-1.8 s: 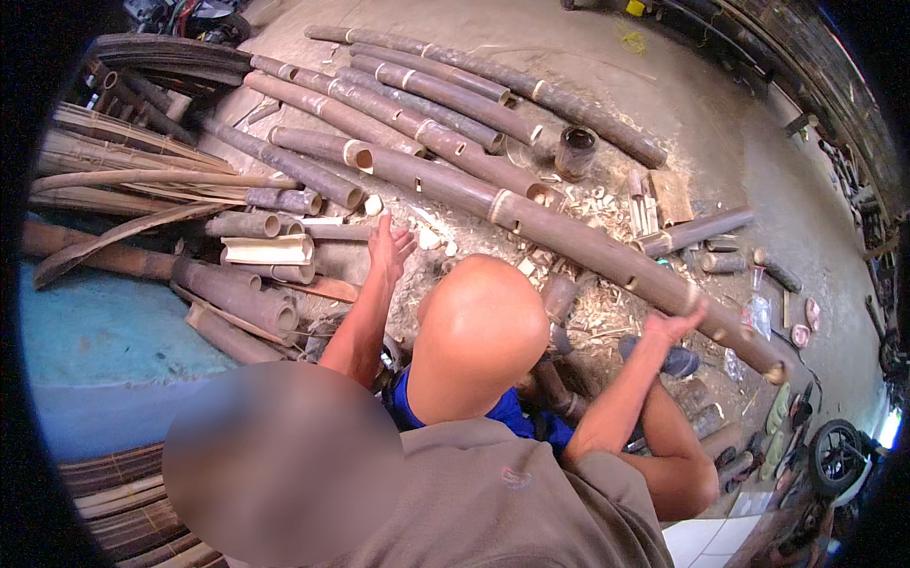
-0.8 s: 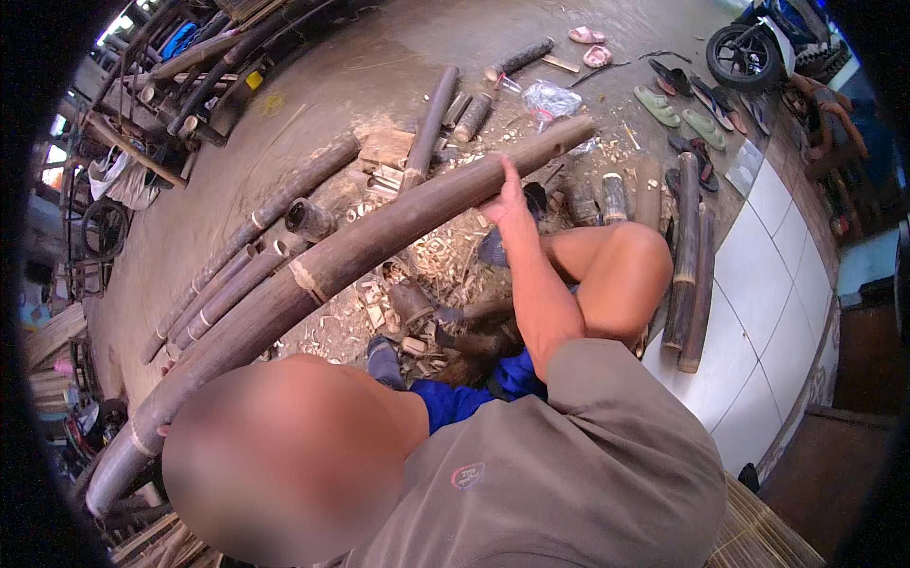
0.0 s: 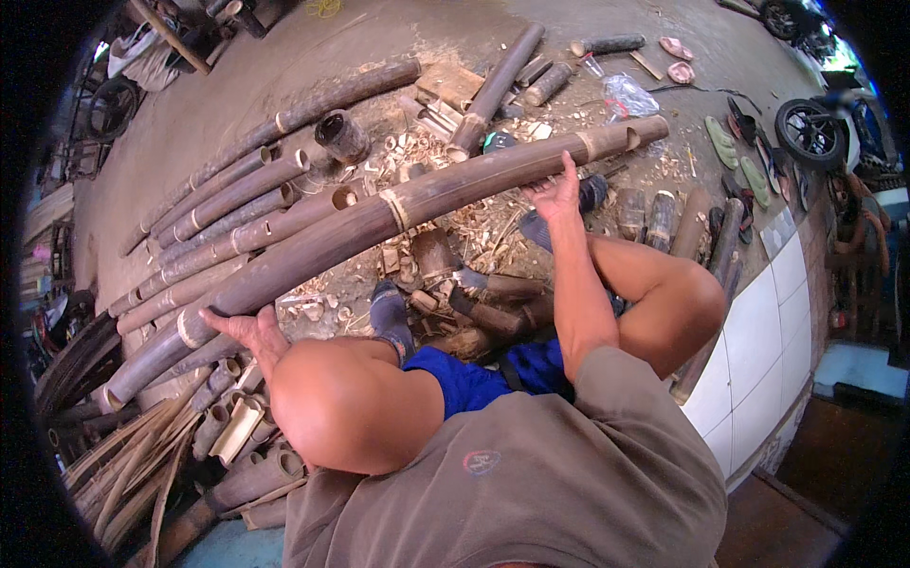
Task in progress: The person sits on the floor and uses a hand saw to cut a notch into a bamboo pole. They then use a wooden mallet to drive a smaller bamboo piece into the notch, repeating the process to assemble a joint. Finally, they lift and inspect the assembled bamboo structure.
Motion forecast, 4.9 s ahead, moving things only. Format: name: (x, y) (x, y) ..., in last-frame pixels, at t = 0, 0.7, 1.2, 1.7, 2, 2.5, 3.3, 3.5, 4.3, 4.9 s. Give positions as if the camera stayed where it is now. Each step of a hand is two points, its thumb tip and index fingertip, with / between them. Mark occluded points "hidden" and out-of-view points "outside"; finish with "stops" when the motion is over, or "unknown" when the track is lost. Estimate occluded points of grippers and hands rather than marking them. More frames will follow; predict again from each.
long dark bamboo pole with cut holes: (401, 207) (371, 160) (368, 84) outside (340, 5) (325, 22) (314, 28) stops
left hand: (199, 313)/(213, 290) (107, 336)/(123, 261) (58, 337)/(73, 250) unknown
right hand: (564, 151)/(542, 159) (551, 119)/(522, 122) (597, 59)/(554, 47) outside outside outside outside outside outside outside

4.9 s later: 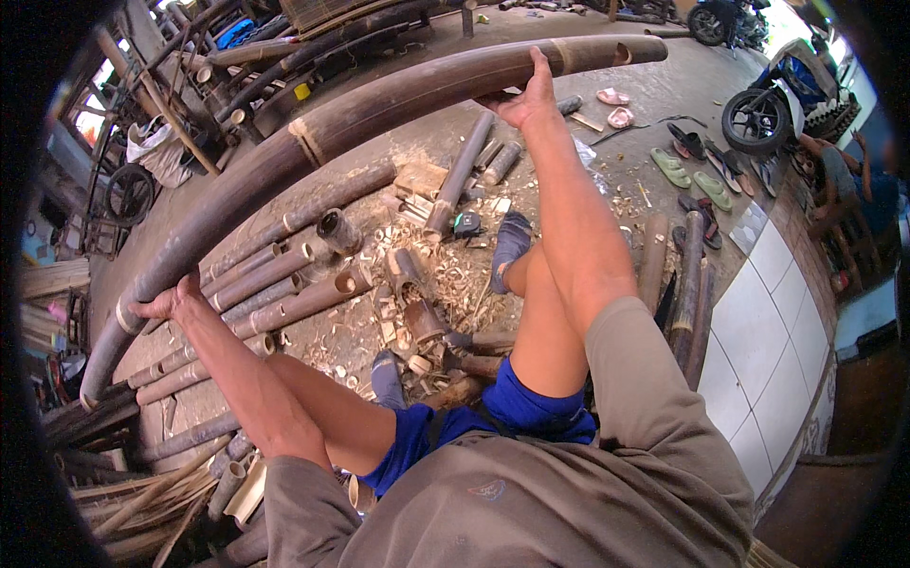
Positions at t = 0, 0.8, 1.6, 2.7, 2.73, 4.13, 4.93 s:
long dark bamboo pole with cut holes: (313, 139) (372, 58) (373, 50) (299, 46) (300, 46) (307, 44) (312, 46)
right hand: (536, 46)/(507, 65) (568, 78)/(522, 73) (587, 67)/(547, 63) (583, 6)/(543, 1) (584, 6)/(543, 2) (590, 15)/(561, 12) (589, 21)/(547, 20)

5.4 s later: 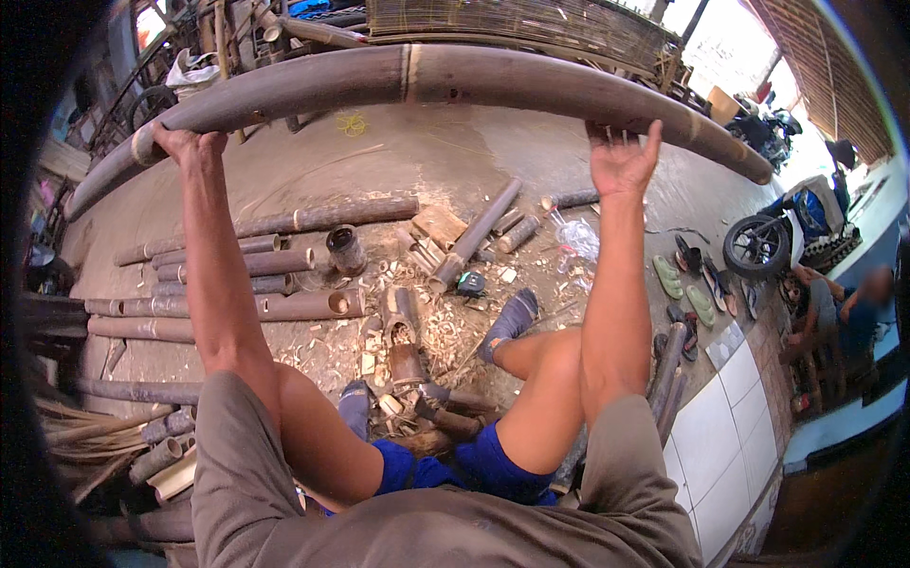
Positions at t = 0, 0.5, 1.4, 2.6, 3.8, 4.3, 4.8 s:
long dark bamboo pole with cut holes: (412, 72) (398, 28) outside outside (447, 27) (466, 30) (441, 13)
left hand: (154, 120)/(186, 92) (168, 138)/(193, 111) (169, 156)/(193, 119) (140, 167)/(165, 118) (70, 189)/(119, 68) (77, 163)/(130, 47) (97, 110)/(128, 62)
right hand: (661, 121)/(633, 104) (697, 25)/(663, 8) unknown

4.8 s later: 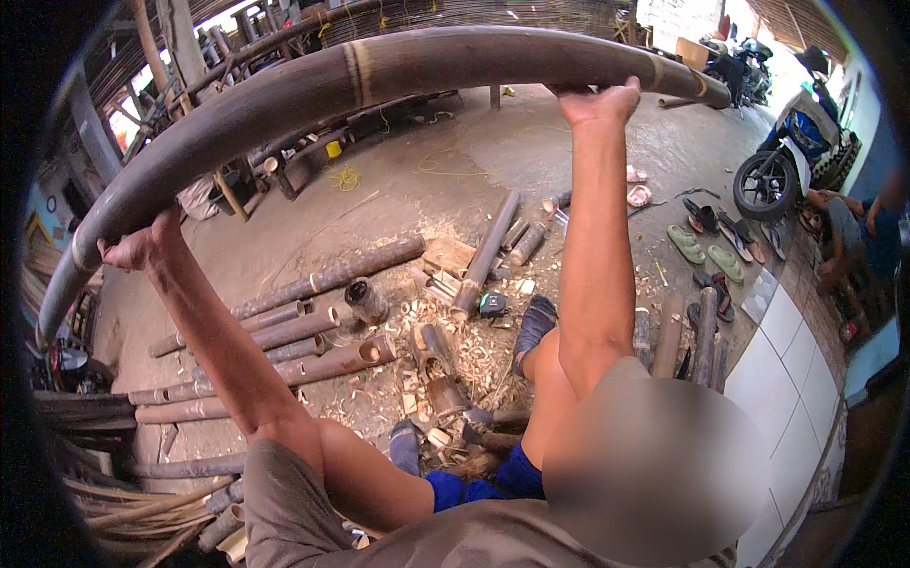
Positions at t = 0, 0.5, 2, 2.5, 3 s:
long dark bamboo pole with cut holes: (363, 72) (308, 94) (294, 88) (309, 91) (305, 98)
left hand: (96, 234)/(110, 185) (93, 255)/(114, 210) (118, 217)/(137, 199) (129, 213)/(146, 194) (133, 214)/(153, 194)
right hand: (631, 71)/(597, 43) (597, 35)/(574, 37) (589, 22)/(581, 17) (597, 24)/(591, 21) (574, 23)/(582, 21)

